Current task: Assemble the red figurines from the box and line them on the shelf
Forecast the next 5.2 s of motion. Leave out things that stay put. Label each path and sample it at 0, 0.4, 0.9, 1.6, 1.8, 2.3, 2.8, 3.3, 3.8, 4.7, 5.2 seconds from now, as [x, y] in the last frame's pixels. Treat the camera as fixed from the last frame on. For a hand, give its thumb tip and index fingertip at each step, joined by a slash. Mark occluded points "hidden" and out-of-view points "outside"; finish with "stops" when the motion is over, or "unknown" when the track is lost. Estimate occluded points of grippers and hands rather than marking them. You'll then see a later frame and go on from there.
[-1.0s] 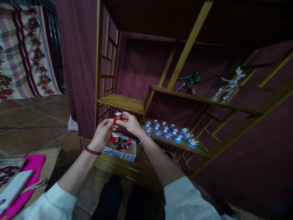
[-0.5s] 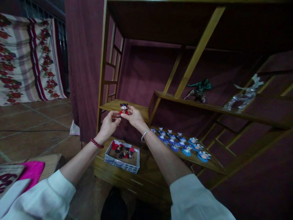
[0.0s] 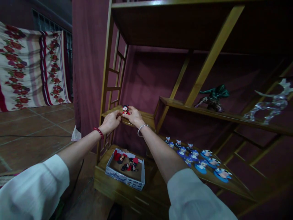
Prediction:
red figurine on red base: [125, 110] [125, 105] [125, 104] [124, 106] stops
left hand: [120, 117]/[123, 115] [121, 110]/[124, 109] [120, 110]/[123, 107] [120, 112]/[124, 108] [120, 112]/[124, 109] [120, 112]/[124, 110] [119, 112]/[123, 110] [119, 112]/[124, 110] [120, 112]/[123, 110] [119, 112]/[123, 110] [118, 111]/[121, 110]
right hand: [123, 115]/[126, 108] [122, 110]/[126, 105] [122, 108]/[126, 105] [121, 109]/[127, 106] [120, 109]/[127, 106] [122, 110]/[126, 106] [122, 106]/[124, 106] [122, 108]/[123, 106] [123, 108]/[124, 106] [123, 108]/[124, 105] [128, 109]/[129, 106]

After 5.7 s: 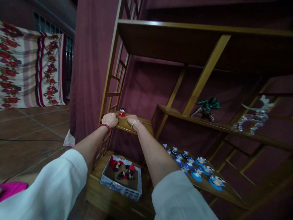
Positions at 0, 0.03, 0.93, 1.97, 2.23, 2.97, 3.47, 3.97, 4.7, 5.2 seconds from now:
left hand: [117, 118]/[118, 118] [117, 118]/[118, 118] [118, 142]/[117, 126] [117, 178]/[118, 174] [116, 182]/[115, 184] [117, 181]/[117, 172] [117, 172]/[118, 167] [118, 168]/[117, 168] [123, 170]/[122, 170] [126, 171]/[126, 170]

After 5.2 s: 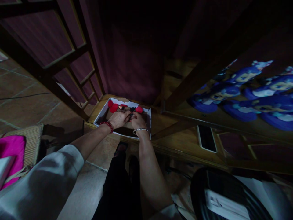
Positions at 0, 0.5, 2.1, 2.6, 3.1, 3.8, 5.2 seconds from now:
dark round figurine base: hidden [131, 111] [139, 112] [137, 112] [135, 109] [130, 110] [121, 109]
left hand: [129, 116]/[131, 115] [129, 116]/[131, 107] [133, 112]/[135, 108] [133, 110]/[135, 107] [136, 111]/[139, 110] [131, 109]/[131, 108] [119, 108]/[119, 106]
right hand: [132, 116]/[130, 113] [134, 112]/[134, 111] [139, 113]/[141, 109] [138, 113]/[139, 109] [136, 112]/[136, 107] [132, 112]/[134, 107] [130, 111]/[131, 108]

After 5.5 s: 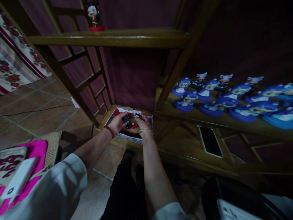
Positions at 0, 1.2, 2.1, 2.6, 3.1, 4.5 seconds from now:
dark-haired red and black figurine: [138, 117] [137, 116] [122, 133] hidden hidden hidden
dark round figurine base: [126, 119] [131, 119] [106, 141] [43, 216] hidden hidden
left hand: [127, 114]/[128, 114] [129, 120]/[131, 115] [103, 146]/[108, 131] outside/[53, 186] unknown
right hand: [136, 116]/[137, 114] [136, 116]/[137, 111] [117, 139]/[125, 124] unknown

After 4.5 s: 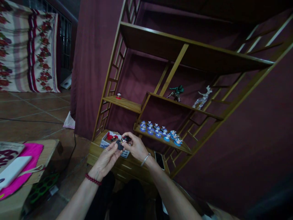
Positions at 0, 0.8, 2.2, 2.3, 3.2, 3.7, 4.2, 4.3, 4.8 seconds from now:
dark-haired red and black figurine: [125, 140] [126, 143] [120, 158] [120, 161] [119, 167] [119, 168] [119, 168] [119, 168] [121, 170]
dark round figurine base: [119, 145] [121, 147] [117, 164] [117, 167] [117, 173] [117, 173] [117, 174] [117, 174] [119, 176]
left hand: [119, 144]/[120, 140] [119, 146]/[122, 145] [116, 164]/[118, 162] [116, 168]/[117, 165] [116, 173]/[117, 170] [116, 173]/[118, 170] [117, 174]/[118, 170] stops
right hand: [124, 143]/[122, 138] [125, 146]/[121, 142] [119, 164]/[118, 154] [119, 167]/[118, 157] [119, 171]/[117, 165] [118, 171]/[118, 165] [118, 171]/[118, 167] [118, 171]/[118, 167] [120, 174]/[119, 168]

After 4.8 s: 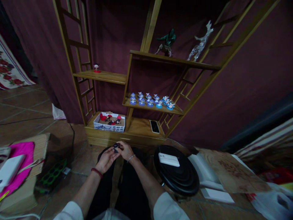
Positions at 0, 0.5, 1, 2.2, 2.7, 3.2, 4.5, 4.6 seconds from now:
dark-haired red and black figurine: [116, 145] [117, 145] [115, 147] [117, 148] [116, 148] [115, 147] [112, 125] [112, 124]
dark round figurine base: [116, 150] [116, 150] [115, 152] [116, 153] [115, 153] [115, 153] [112, 132] [112, 131]
left hand: [115, 151]/[115, 147] [115, 151]/[116, 147] [114, 152]/[116, 148] [116, 154]/[117, 149] [116, 153]/[116, 149] [115, 153]/[116, 148] [110, 132]/[112, 130] [110, 129]/[112, 128]
right hand: [116, 149]/[115, 144] [118, 149]/[115, 142] [116, 150]/[113, 145] [117, 151]/[113, 147] [117, 152]/[112, 143] [117, 151]/[113, 141] [114, 130]/[112, 127] [113, 128]/[112, 125]

